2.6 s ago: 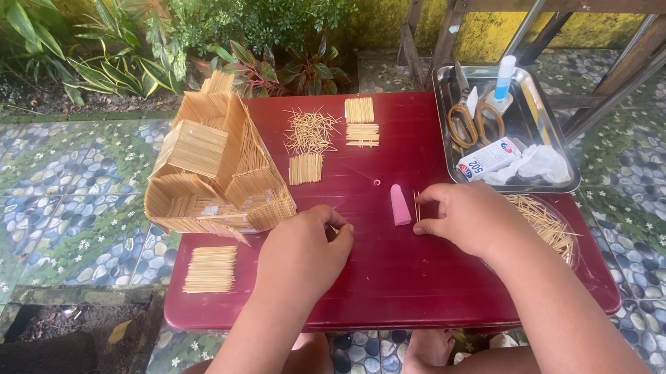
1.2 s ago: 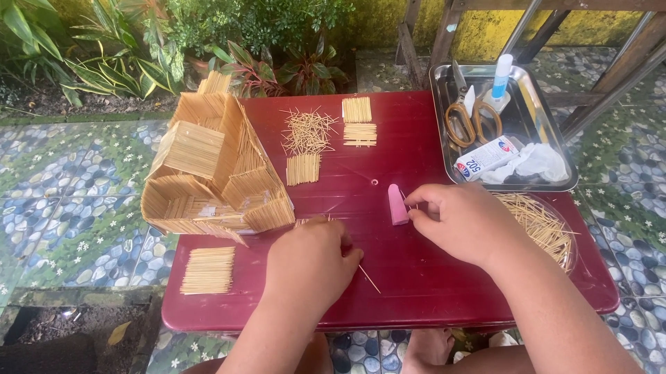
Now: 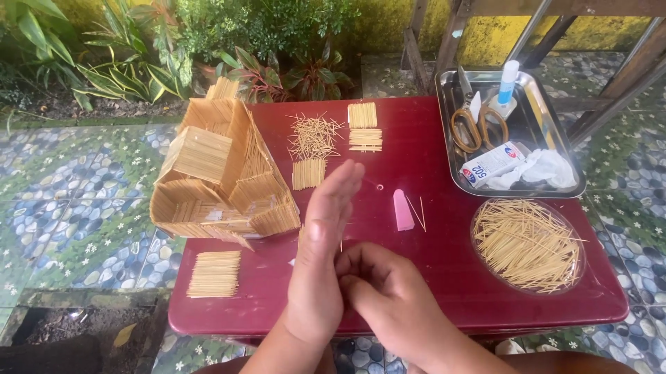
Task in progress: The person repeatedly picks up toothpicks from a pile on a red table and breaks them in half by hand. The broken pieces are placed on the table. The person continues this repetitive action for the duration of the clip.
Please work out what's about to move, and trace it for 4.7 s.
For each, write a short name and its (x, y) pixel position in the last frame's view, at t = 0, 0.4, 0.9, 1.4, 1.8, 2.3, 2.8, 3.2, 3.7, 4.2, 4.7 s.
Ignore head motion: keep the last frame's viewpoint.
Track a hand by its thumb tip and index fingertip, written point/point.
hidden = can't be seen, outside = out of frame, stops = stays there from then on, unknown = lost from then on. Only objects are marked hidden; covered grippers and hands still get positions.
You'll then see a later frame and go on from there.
wooden toothpick: hidden hidden (377, 285) (385, 276) (376, 211) (376, 225) (381, 231) (382, 229) (378, 228) (380, 282) (381, 278)
left hand: (320, 220)/(354, 166) (353, 229)/(370, 166) (370, 287)/(363, 275) (369, 279)/(360, 277) (370, 220)/(370, 205) (376, 223)/(385, 221) (377, 226)/(383, 229) (386, 234)/(386, 241) (382, 235)/(381, 237) (373, 249)/(372, 251) (356, 271)/(352, 275)
right hand: (343, 281)/(336, 281) (357, 247)/(353, 246) (466, 199)/(456, 184) (474, 193)/(466, 177) (435, 204)/(416, 201) (372, 267)/(376, 195) (379, 266)/(377, 203) (380, 265)/(379, 202) (380, 265)/(377, 199) (427, 215)/(423, 207) (422, 213)/(427, 214)

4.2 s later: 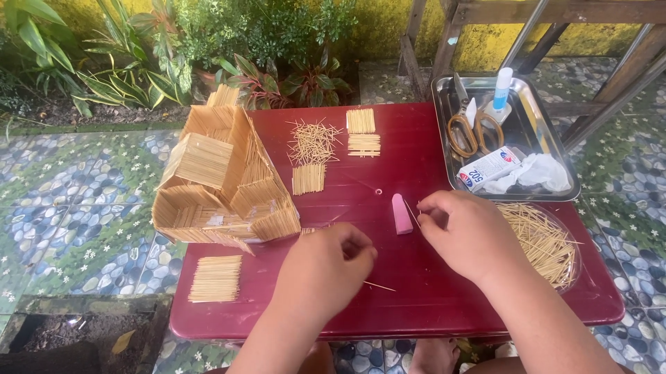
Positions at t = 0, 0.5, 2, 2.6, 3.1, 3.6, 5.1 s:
wooden toothpick: (412, 215) (412, 215) (427, 225) (370, 238) (353, 249) stops
wooden toothpick: hidden (419, 210) hidden (363, 249) (367, 249) (357, 253) (349, 263)
wooden toothpick: (379, 286) (379, 282) hidden (346, 259) (346, 259) hidden hidden
left hand: (371, 254)/(370, 255) (355, 276)/(351, 279) (356, 249)/(346, 260) (328, 237)/(323, 245) (325, 249)/(309, 250) (318, 242)/(311, 249) (324, 249)/(314, 228)
right hand: (424, 220)/(420, 212) (419, 217)/(424, 218) (428, 237)/(449, 250) (376, 256)/(386, 272) (379, 256)/(375, 259) (375, 260)/(363, 251) (366, 276)/(350, 268)

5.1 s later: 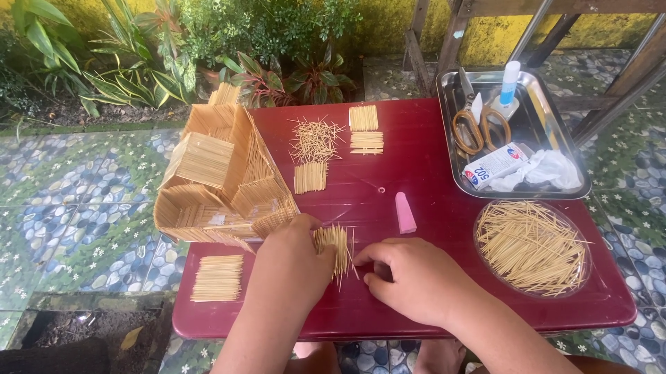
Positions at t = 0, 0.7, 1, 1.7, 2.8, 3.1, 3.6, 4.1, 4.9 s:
wooden toothpick: (353, 249) (348, 258) (351, 258) (354, 261) (358, 259) (360, 257) (360, 260) (366, 261) (361, 258)
left hand: (325, 248)/(316, 227) (333, 253)/(323, 240) (339, 257)/(327, 235) (341, 258)/(324, 242) (348, 256)/(352, 257) (352, 259)/(354, 275) (353, 255)/(352, 257) (353, 252)/(353, 262) (355, 263)/(355, 269)
right hand: (368, 276)/(352, 268) (357, 276)/(346, 230) (361, 270)/(350, 242) (356, 281)/(352, 243) (355, 288)/(362, 241) (362, 286)/(361, 228) (360, 290)/(367, 258) (359, 289)/(363, 241) (362, 285)/(358, 250)

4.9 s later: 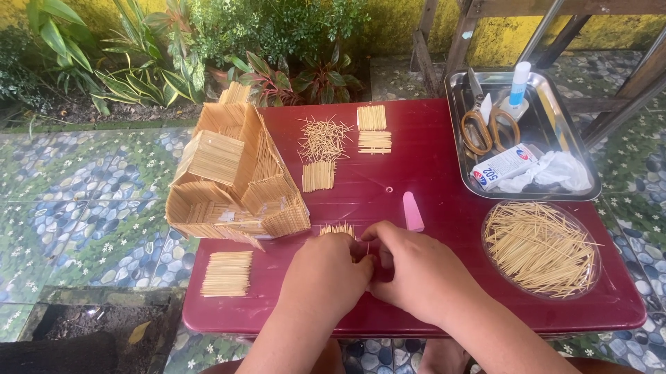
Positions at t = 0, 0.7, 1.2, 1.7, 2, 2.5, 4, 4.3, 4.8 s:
wooden toothpick: (368, 257) (384, 242) (385, 242) (384, 241) (385, 240) (383, 239) (396, 216) stops
left hand: (362, 261)/(362, 267) (390, 242)/(387, 245) (389, 248)/(384, 259) (394, 251)/(382, 263) (396, 251)/(385, 261) (384, 245)/(384, 256) (365, 229)/(371, 225) (364, 227)/(368, 224) (357, 224)/(362, 221)
right hand: (369, 284)/(366, 248) (385, 282)/(377, 213) (387, 279)/(378, 218) (388, 276)/(377, 218) (389, 274)/(378, 216) (387, 275)/(376, 212) (393, 243)/(396, 201) (395, 244)/(397, 201) (364, 277)/(362, 237)

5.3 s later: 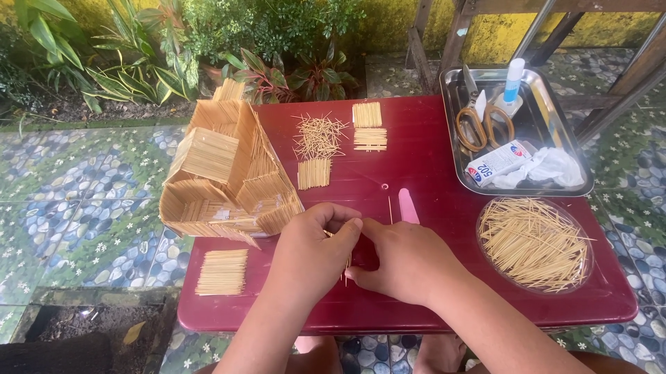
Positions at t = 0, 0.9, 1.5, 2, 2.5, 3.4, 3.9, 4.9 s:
wooden toothpick: (349, 262) (377, 231) (378, 232) (391, 225) (432, 209) (429, 210) (432, 210) (435, 209)
left hand: (356, 223)/(360, 220) (386, 234)/(382, 236) (382, 234)/(384, 235) (384, 227)/(385, 231) (366, 218)/(373, 222) (366, 219)/(374, 224) (368, 221)/(375, 225) (372, 224)/(379, 228)
right hand: (351, 276)/(364, 253) (405, 258)/(403, 179) (386, 273)/(382, 202) (399, 257)/(389, 196) (434, 231)/(434, 189) (428, 230)/(423, 186) (431, 231)/(424, 187) (433, 234)/(437, 197)

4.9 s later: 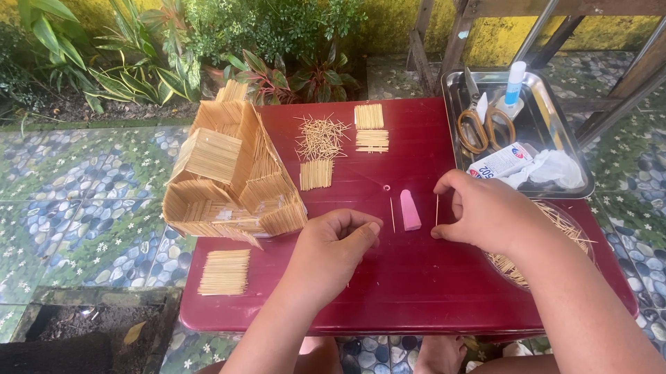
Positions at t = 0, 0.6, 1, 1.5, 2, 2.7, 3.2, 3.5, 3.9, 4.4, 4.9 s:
wooden toothpick: (437, 211) (425, 229) (390, 233) (385, 232) (384, 234) (384, 233) (384, 232) (389, 223) (395, 212) stops
left hand: (375, 225)/(382, 229) (383, 233)/(389, 234) (393, 240)/(395, 240) (385, 235)/(391, 236) (388, 239)/(387, 237) (391, 240)/(388, 245) (386, 239)/(390, 246) (376, 229)/(377, 229) (366, 226)/(369, 222) stops
right hand: (435, 235)/(439, 199) (429, 226)/(427, 221) (401, 232)/(388, 204) (386, 268)/(378, 210) (385, 270)/(377, 214) (383, 265)/(378, 213) (387, 264)/(379, 211) (392, 255)/(387, 201) (396, 233)/(398, 197) (390, 242)/(393, 200) (395, 234)/(397, 197)

